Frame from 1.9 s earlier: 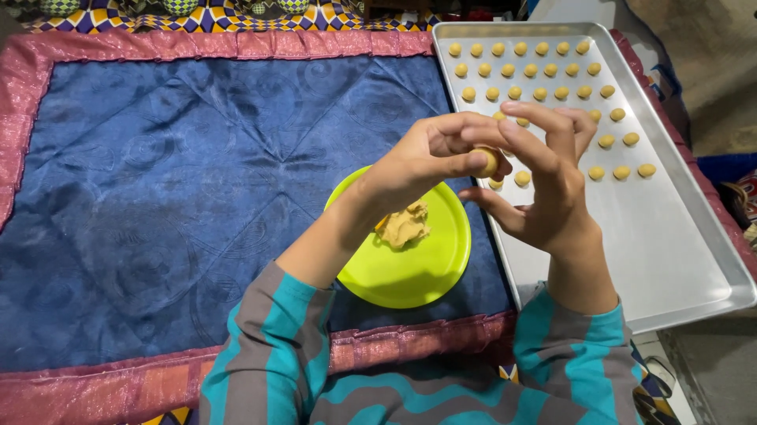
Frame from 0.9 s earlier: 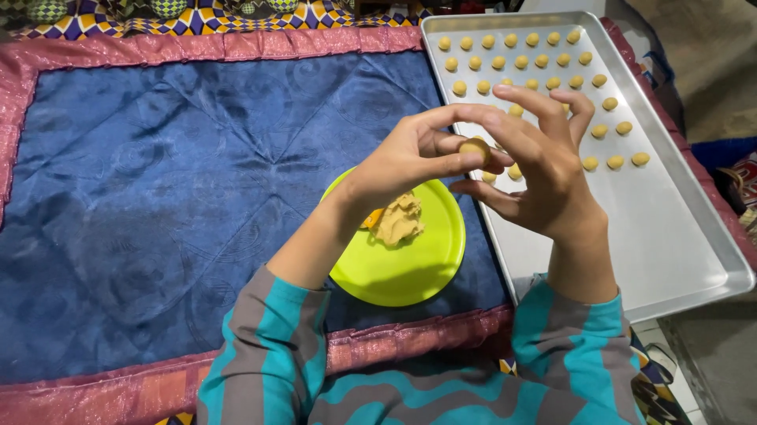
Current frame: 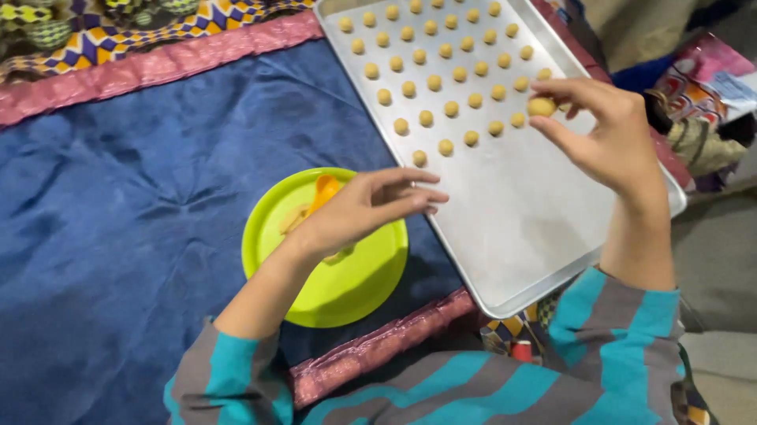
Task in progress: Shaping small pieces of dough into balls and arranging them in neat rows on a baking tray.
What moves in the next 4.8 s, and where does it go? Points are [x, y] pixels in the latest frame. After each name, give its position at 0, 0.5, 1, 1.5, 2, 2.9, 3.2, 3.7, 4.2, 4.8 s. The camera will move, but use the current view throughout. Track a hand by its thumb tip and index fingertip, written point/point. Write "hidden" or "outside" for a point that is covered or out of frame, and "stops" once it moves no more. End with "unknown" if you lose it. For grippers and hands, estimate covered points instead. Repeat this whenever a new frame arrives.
yellow dough ball: [541, 107] [602, 85] [588, 101] hidden hidden [584, 102] stops
yellow dough ball: [546, 157] [546, 157] [546, 157] [608, 22] hidden hidden hidden hidden hidden [556, 81]
yellow dough ball: [543, 110] [543, 110] [543, 110] [543, 110] [539, 90] [545, 94] [547, 95] [541, 93] hidden hidden
yellow dough ball: [520, 84] [520, 84] [520, 84] [520, 84] [520, 84] [525, 60] [524, 64] [524, 64] [515, 67] hidden
yellow dough ball: [498, 92] [498, 92] [498, 92] [498, 92] [498, 92] [498, 92] [498, 92] [498, 92] [498, 92] [494, 76]
left hand: [418, 203]/[435, 183] [439, 232]/[457, 212] stops
right hand: [531, 121]/[536, 83] [596, 97]/[598, 83] [581, 95]/[592, 77] [562, 83]/[567, 77] [537, 93]/[539, 81] [517, 70]/[525, 62] [544, 74]/[546, 66] [539, 96]/[540, 81] [528, 78]/[517, 57] [493, 79]/[495, 74]

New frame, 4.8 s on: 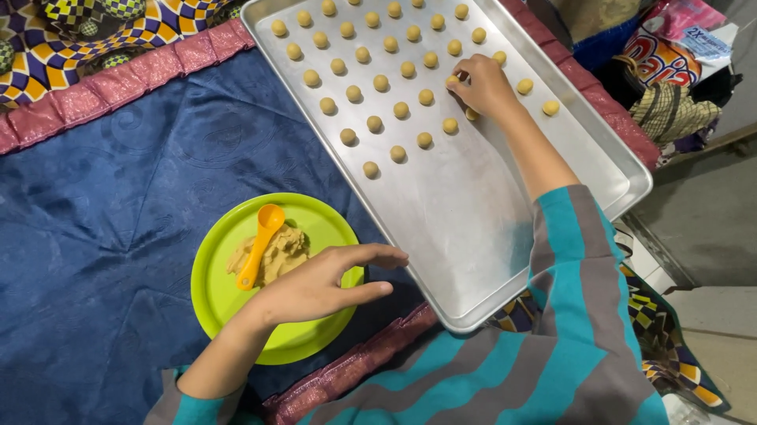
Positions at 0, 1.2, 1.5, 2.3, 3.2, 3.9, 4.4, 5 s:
right hand: [453, 85]/[454, 79] [418, 96]/[420, 79] [421, 96]/[422, 89] [445, 122]/[447, 116] [403, 106]/[404, 89] [420, 135]/[420, 126] [379, 124]/[376, 116] [392, 156]/[389, 146]

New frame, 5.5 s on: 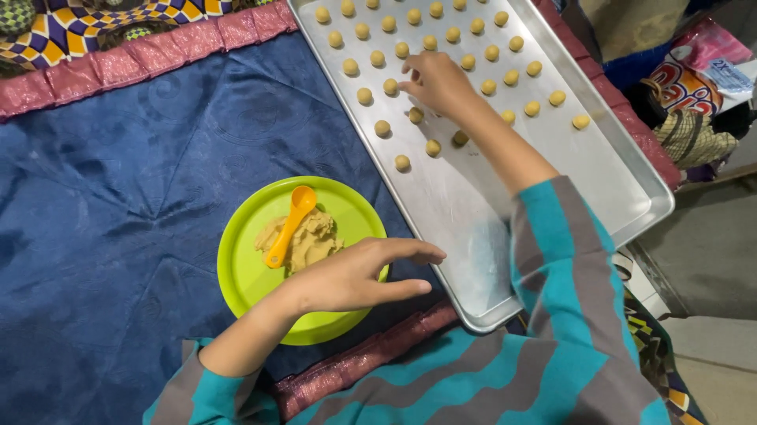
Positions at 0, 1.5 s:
left hand: [420, 288]/[438, 259] [340, 240]/[359, 215]
right hand: [404, 87]/[407, 73] [404, 167]/[402, 154]

